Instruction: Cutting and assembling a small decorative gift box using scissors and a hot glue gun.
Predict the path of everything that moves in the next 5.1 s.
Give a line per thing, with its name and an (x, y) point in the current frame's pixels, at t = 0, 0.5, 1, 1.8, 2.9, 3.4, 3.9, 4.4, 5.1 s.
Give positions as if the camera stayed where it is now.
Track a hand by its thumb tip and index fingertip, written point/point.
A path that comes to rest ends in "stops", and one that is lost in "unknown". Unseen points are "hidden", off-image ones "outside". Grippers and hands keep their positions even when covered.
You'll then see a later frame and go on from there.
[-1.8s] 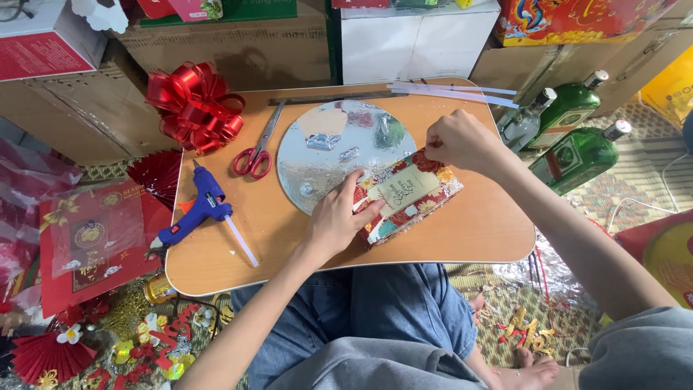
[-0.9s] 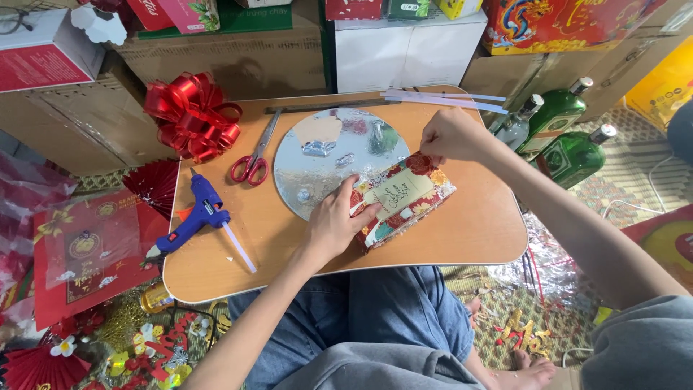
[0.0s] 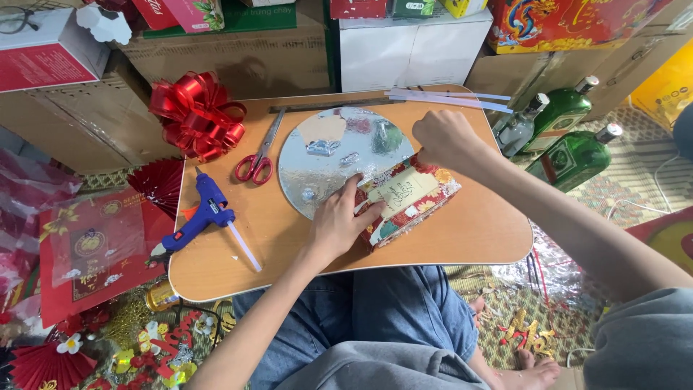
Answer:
red floral gift box: (405, 198) (407, 195) (409, 198) (337, 180) stops
left hand: (387, 203)/(361, 176) (387, 202)/(365, 175) (391, 240)/(378, 173) (297, 207)/(324, 149) (338, 224)/(347, 149) stops
right hand: (426, 152)/(430, 143) (484, 165)/(471, 142) (446, 200)/(451, 195) (364, 203)/(379, 193) (373, 201)/(367, 186) (371, 207)/(376, 188) (364, 213)/(367, 187) (373, 205)/(366, 194) (364, 213)/(371, 180)

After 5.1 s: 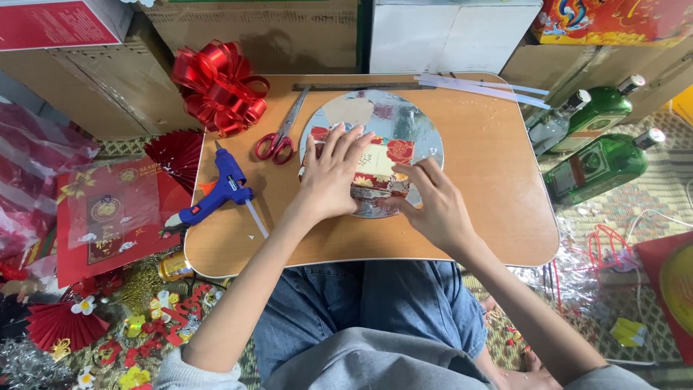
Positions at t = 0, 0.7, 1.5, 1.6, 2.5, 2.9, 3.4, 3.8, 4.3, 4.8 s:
left hand: (352, 206)/(371, 134) (351, 205)/(371, 134) (358, 200)/(372, 134) (361, 196)/(372, 132) (357, 199)/(352, 134) (351, 203)/(357, 137) stops
right hand: (385, 201)/(395, 168) (402, 192)/(400, 181) (379, 196)/(392, 176) (394, 182)/(388, 174) (401, 177)/(406, 153) (403, 183)/(397, 165) (403, 172)/(404, 174) (412, 178)/(411, 162) (432, 169)/(435, 166) (578, 153)/(593, 162)

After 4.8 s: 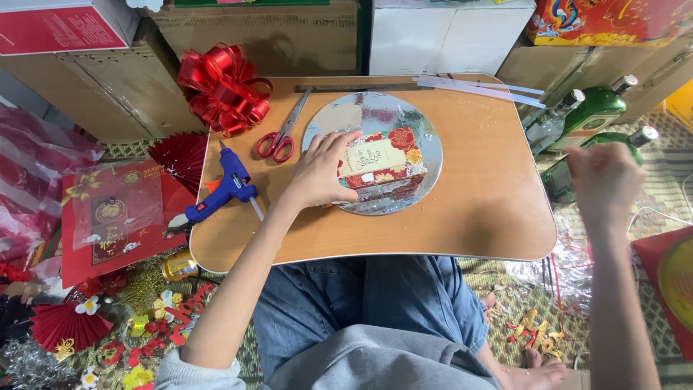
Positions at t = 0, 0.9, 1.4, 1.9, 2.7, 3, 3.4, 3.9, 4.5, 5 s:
right hand: (575, 150)/(589, 158) (414, 177)/(417, 153) (403, 181)/(400, 151) (424, 162)/(435, 159) (646, 166)/(656, 163) (672, 175)/(675, 177) (669, 183)/(678, 195) (501, 168)/(505, 164) (405, 179)/(404, 157) (410, 182)/(402, 160)

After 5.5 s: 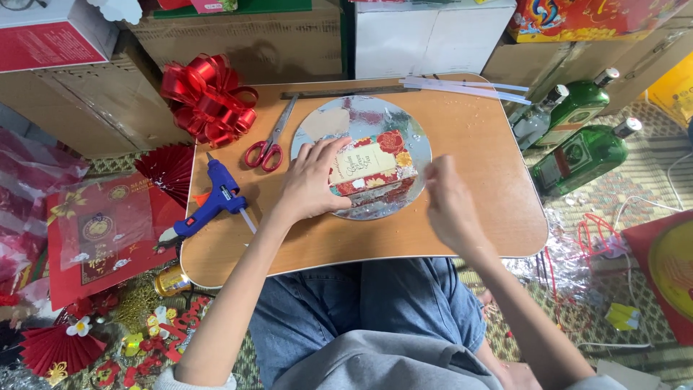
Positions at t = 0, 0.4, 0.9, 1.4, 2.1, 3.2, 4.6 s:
left hand: (348, 202)/(348, 139) (344, 211)/(345, 140) (391, 184)/(394, 172) (389, 186)/(384, 181) (374, 196)/(386, 164) (373, 195)/(384, 172) (388, 185)/(393, 173)
right hand: (432, 182)/(427, 174) (601, 199)/(622, 194) (624, 200)/(626, 202) (403, 193)/(411, 163) (396, 183)/(397, 151) (395, 177)/(394, 143) (685, 225)/(680, 211)

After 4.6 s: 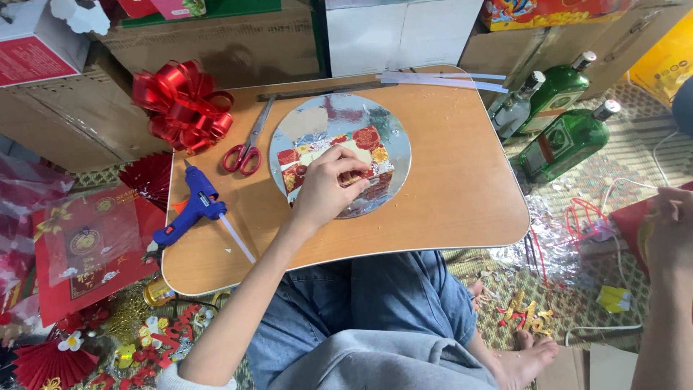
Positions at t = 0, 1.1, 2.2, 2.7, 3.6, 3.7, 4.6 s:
red floral gift box: (336, 165) (334, 166) (329, 164) (313, 159) (316, 155) (309, 158) (301, 163)
left hand: (365, 182)/(369, 170) (368, 184)/(362, 177) (295, 147)/(295, 127) (254, 168)/(250, 148) (332, 177)/(288, 121) (327, 174)/(285, 123) (250, 179)/(241, 135)
right hand: (667, 203)/(662, 190) (368, 188)/(370, 150) (370, 181)/(359, 154) (343, 187)/(324, 113) (355, 165)/(332, 98) (353, 157)/(331, 109) (299, 188)/(306, 120)

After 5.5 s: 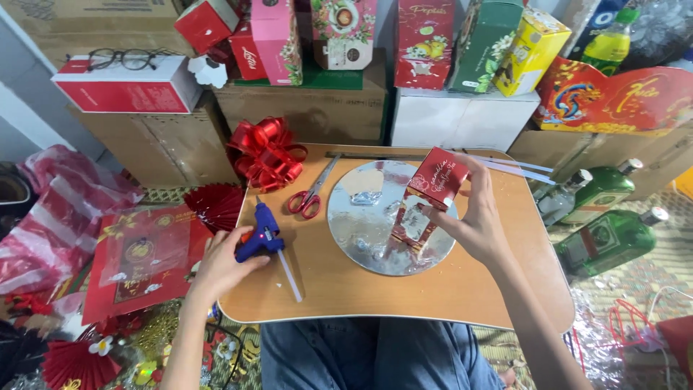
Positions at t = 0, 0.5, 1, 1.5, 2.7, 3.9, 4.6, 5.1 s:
red floral gift box: (427, 198) (431, 199) (417, 209) (413, 209) (406, 207) stops
blue hot glue gun: (263, 233) (287, 232) (364, 211) (368, 199) (355, 196) (360, 174) (354, 169) (368, 194)
left hand: (270, 262)/(252, 230) (291, 269)/(282, 230) (364, 235)/(374, 232) (370, 215)/(370, 226) (361, 216)/(356, 209) (365, 184)/(361, 212) (358, 177)/(352, 207) (380, 215)/(361, 209)
right hand: (424, 209)/(453, 156) (446, 190)/(465, 154) (444, 181)/(453, 148) (425, 186)/(436, 151) (419, 174)/(422, 158) (415, 168)/(418, 152) (411, 168)/(408, 152) (407, 166)/(394, 154)

